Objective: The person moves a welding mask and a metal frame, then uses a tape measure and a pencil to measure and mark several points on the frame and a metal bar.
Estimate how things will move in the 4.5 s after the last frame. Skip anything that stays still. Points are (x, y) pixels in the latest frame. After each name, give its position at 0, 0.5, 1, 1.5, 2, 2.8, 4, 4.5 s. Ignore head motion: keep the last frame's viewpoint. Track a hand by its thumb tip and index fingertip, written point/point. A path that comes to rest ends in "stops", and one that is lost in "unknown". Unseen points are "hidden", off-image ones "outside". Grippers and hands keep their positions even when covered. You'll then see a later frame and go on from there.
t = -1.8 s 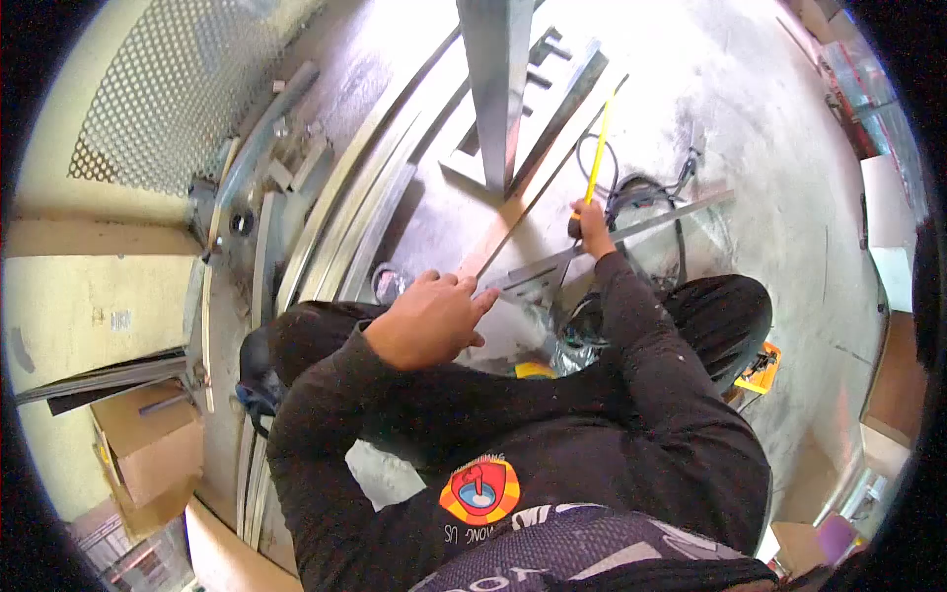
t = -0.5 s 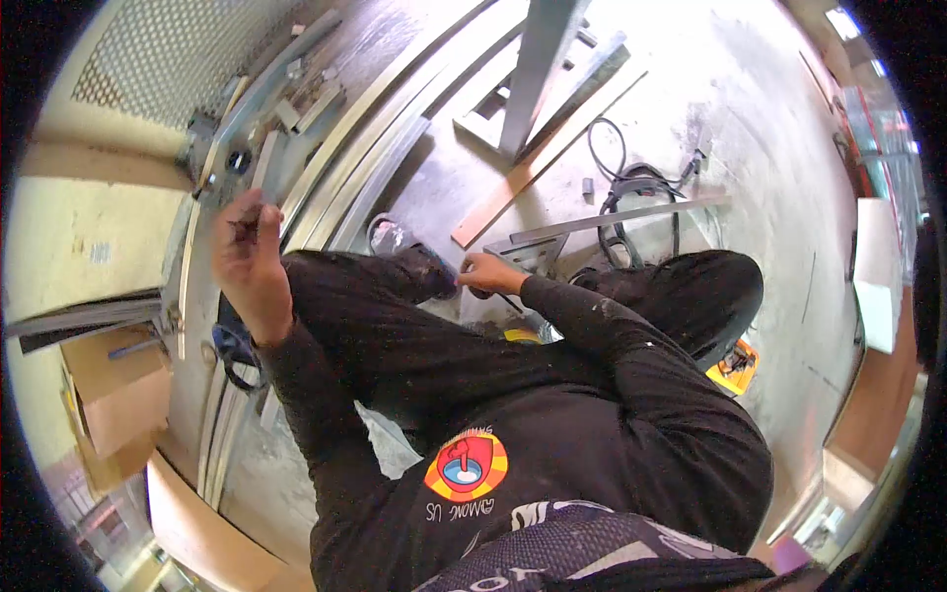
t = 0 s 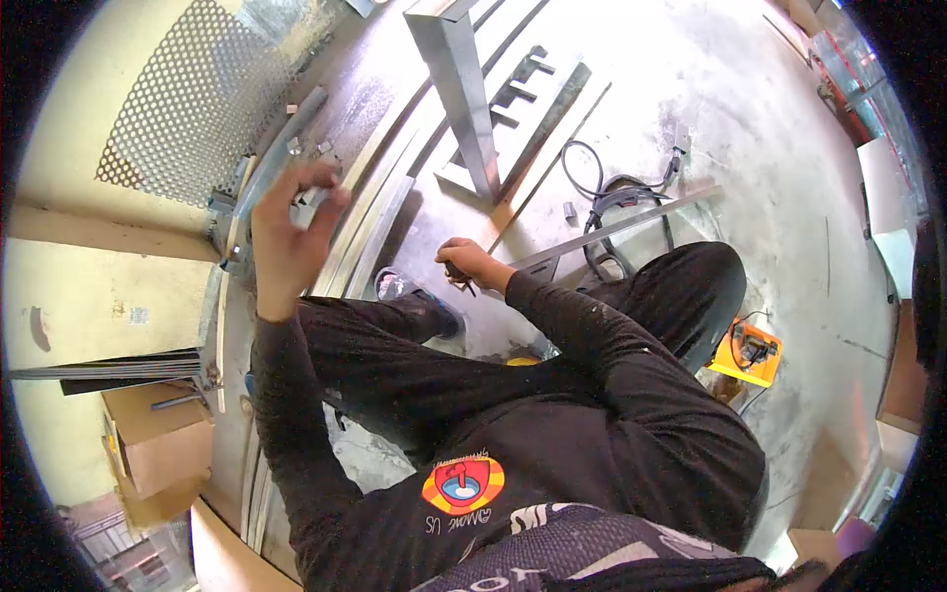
yellow tape measure: (456, 272) (482, 259) (476, 263) (472, 266) (444, 264) (433, 256) (487, 225) (465, 262)
welded square-tube metal frame: (471, 126) (454, 112) (437, 128) (425, 189) (392, 246) (404, 243) (486, 204) (486, 188)
left hand: (336, 190)/(329, 165) outside outside outside (312, 122)/(301, 111) (271, 258)/(249, 235) (403, 221)/(388, 213) (429, 238)/(422, 255)
right hand: (435, 257)/(435, 258) (467, 244)/(478, 259) (466, 252)/(470, 254) (456, 249)/(457, 259) (442, 222)/(423, 247) (425, 230)/(424, 238) (482, 204)/(481, 212) (456, 253)/(463, 250)

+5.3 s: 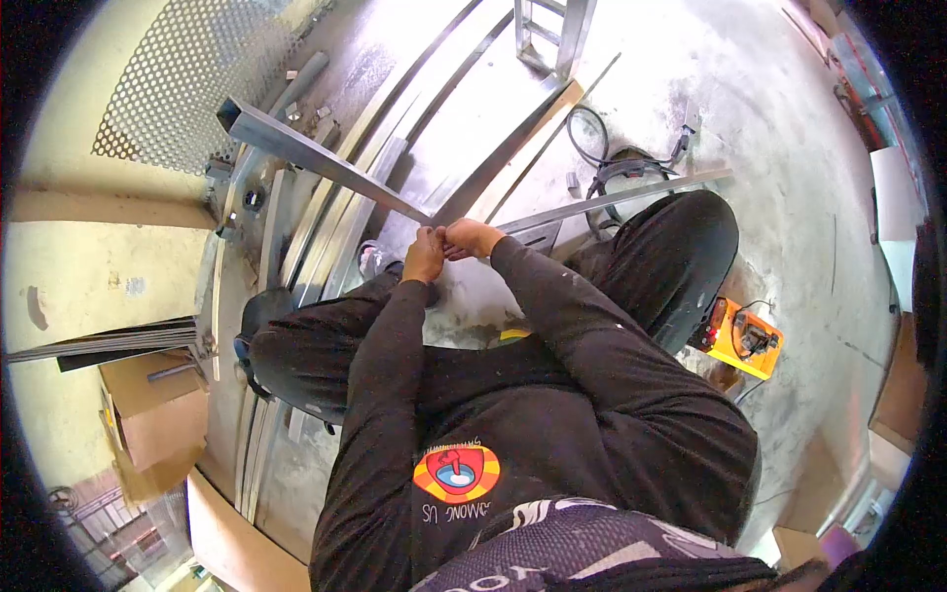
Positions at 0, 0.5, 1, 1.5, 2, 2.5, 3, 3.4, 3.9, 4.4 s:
yellow tape measure: (442, 240) (464, 209) (448, 231) (451, 206) (450, 207) (452, 204) (447, 205) (444, 208) (446, 208) (435, 220)
left hand: (443, 227)/(430, 231) (403, 258)/(402, 260) (419, 253)/(419, 256) (409, 248)/(409, 250) (411, 251)/(412, 254) (412, 246)/(413, 247) stops
right hand: (439, 244)/(448, 244) (528, 159)/(531, 158) (460, 224)/(464, 223) (465, 197)/(463, 197) (456, 222)/(460, 224) (439, 241)/(446, 236) (546, 179)/(539, 162) (521, 212)/(506, 193) (521, 219)/(507, 199) (524, 231)/(504, 212)

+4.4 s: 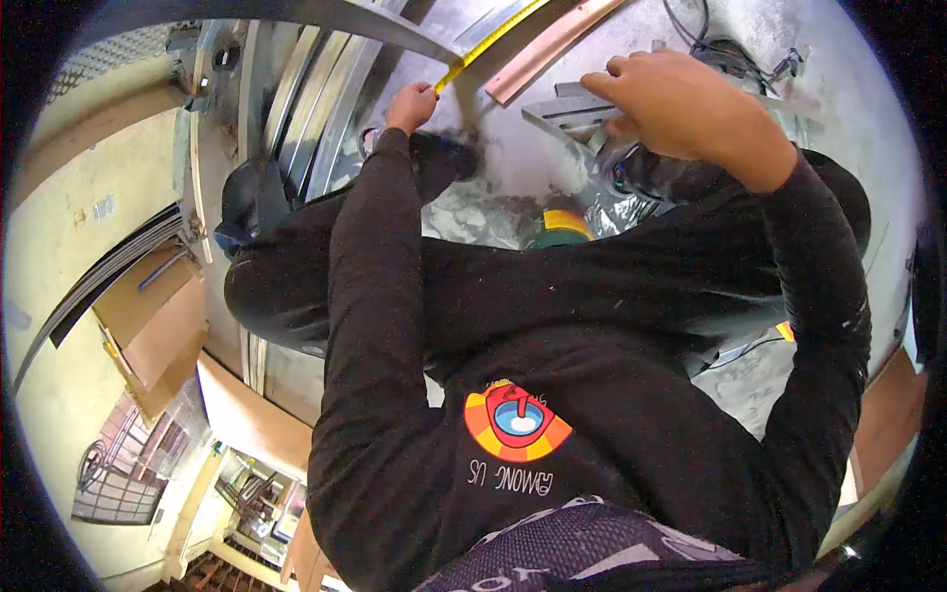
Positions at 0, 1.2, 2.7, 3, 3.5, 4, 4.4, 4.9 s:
yellow tape measure: (468, 61) (457, 72) (494, 60) (511, 76) (534, 47) (526, 70) (393, 285) (224, 317)
left hand: (432, 91)/(430, 91) (436, 101)/(441, 98) (453, 114)/(453, 110) (465, 135)/(474, 121) (519, 76)/(510, 62) (533, 70)/(516, 47) (415, 346)/(403, 246) (197, 319)/(198, 306)
right hand: (628, 123)/(600, 85) (622, 127)/(592, 86) (609, 99)/(594, 70) (579, 28)/(605, 39) (545, 9)/(531, 20) (509, 56)/(492, 79) (506, 104)/(502, 116) (588, 186)/(598, 173)

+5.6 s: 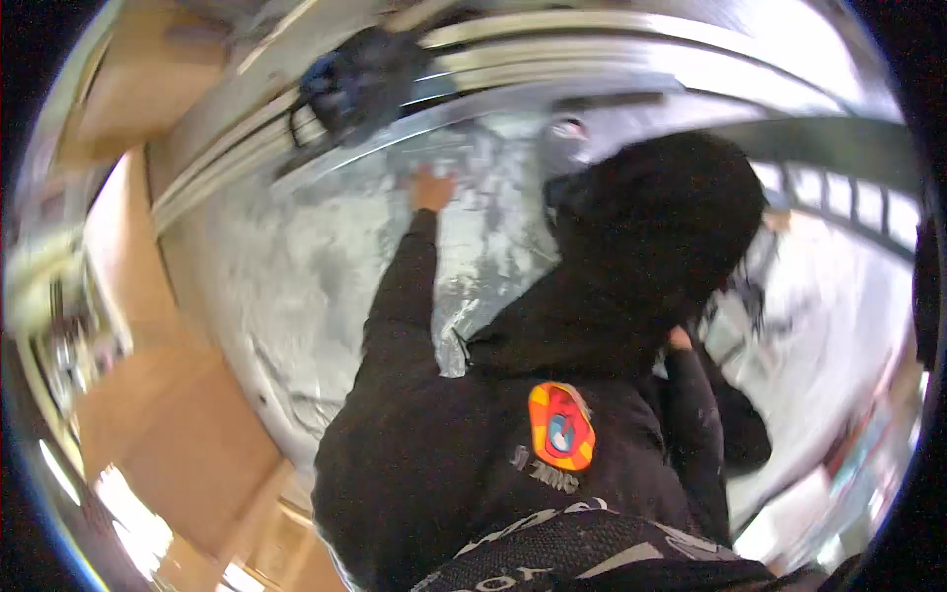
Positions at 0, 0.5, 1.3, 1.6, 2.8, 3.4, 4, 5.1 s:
yellow tape measure: (409, 87) (475, 22) hidden hidden (641, 202) (646, 205) (682, 239) (685, 243)
long flat metal bar: (698, 275) (698, 275) (722, 295) (699, 262) (714, 281) (664, 230) (684, 248) (684, 250)
left hand: (448, 170)/(428, 170) (515, 24)/(514, 5) (627, 200)/(641, 190) (606, 166)/(609, 160) (628, 190)/(622, 188) (539, 124)/(521, 122) (643, 206)/(654, 186) (655, 212)/(648, 195)
right hand: (646, 319)/(643, 313) (662, 282)/(688, 265) (665, 208)/(640, 215) (626, 237)/(619, 233) (655, 224)/(658, 195) (725, 290)/(723, 274) stops

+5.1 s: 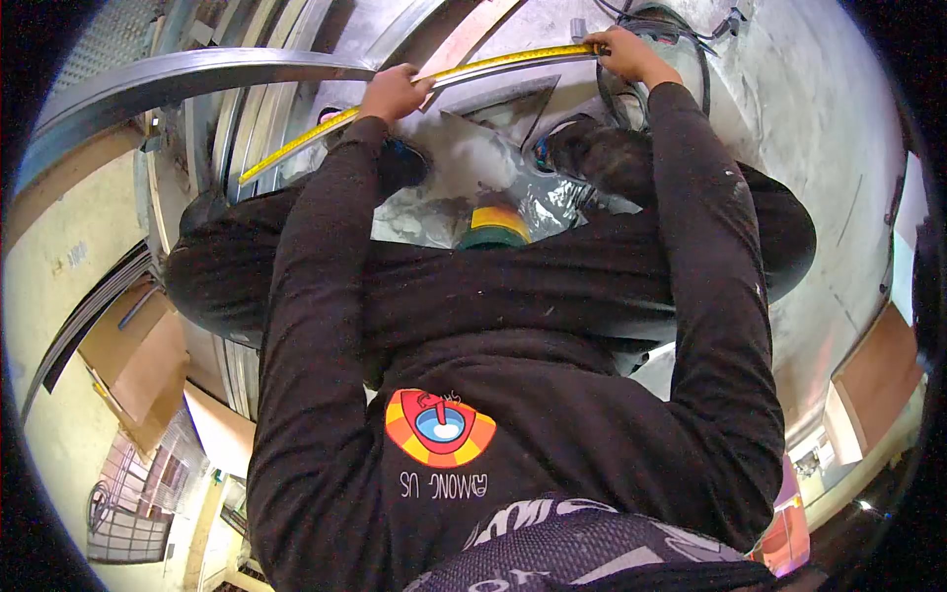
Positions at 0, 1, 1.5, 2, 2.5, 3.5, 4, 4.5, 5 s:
yellow tape measure: (496, 62) (496, 64) (500, 58) (582, 50) (483, 61) (456, 70) (474, 65) stops
long flat metal bar: (500, 70) (502, 72) (491, 70) (489, 71) (486, 72) (465, 76) (477, 74) stops
pencil: hidden hidden hidden (581, 240) (568, 188) (522, 56) (508, 57) (499, 60) (496, 60)
left hand: (430, 81)/(416, 75) (434, 76)/(427, 78) (431, 73)/(414, 81) (420, 80)/(405, 87) (428, 74)/(418, 77) (436, 74)/(429, 73) (448, 73)/(428, 74) (478, 67)/(445, 71) (473, 70)/(446, 72)
right hand: (603, 58)/(583, 40) (602, 57)/(602, 22) (866, 196)/(872, 184) (575, 246)/(578, 243) (653, 195)/(655, 202) (507, 56)/(510, 47) (503, 59)/(503, 51) (493, 62)/(495, 55) (492, 62)/(493, 55)

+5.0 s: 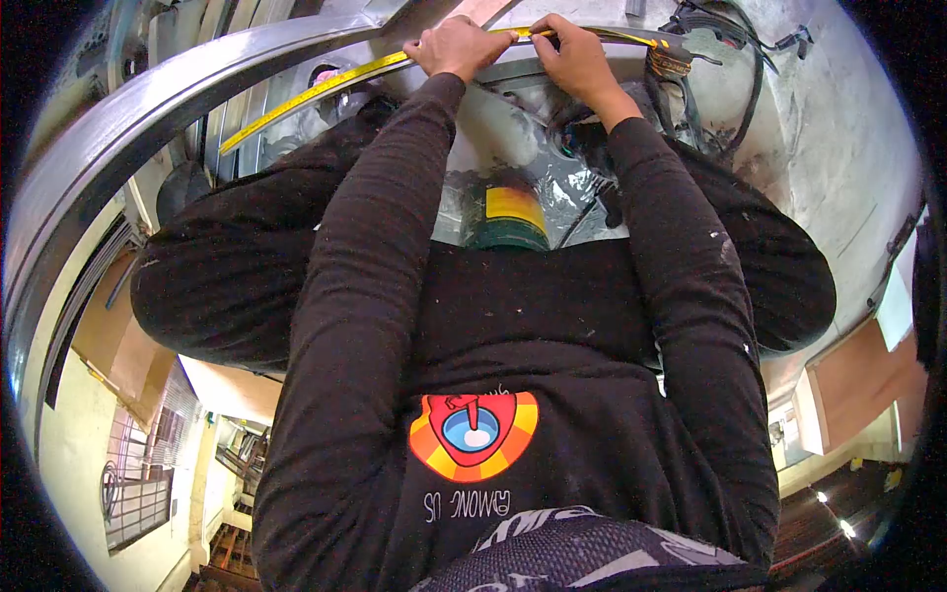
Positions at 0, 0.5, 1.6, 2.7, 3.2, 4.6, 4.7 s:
yellow tape measure: (518, 33) (516, 33) (519, 33) (622, 38) (655, 48) (591, 54) (567, 54)
long flat metal bar: (518, 41) (517, 42) (520, 42) (542, 36) (514, 29) (438, 37) (433, 29)
left hand: (508, 38)/(471, 32) (510, 38)/(470, 31) (513, 38)/(472, 32) (492, 33)/(478, 34) (484, 45)/(478, 42) (523, 50)/(498, 38) (524, 34)/(503, 29)
right hand: (535, 36)/(537, 27) (534, 37)/(536, 27) (537, 35)/(538, 27) (648, 60)/(677, 34) (664, 66)/(675, 48) (572, 56)/(589, 58) (550, 50)/(563, 55)

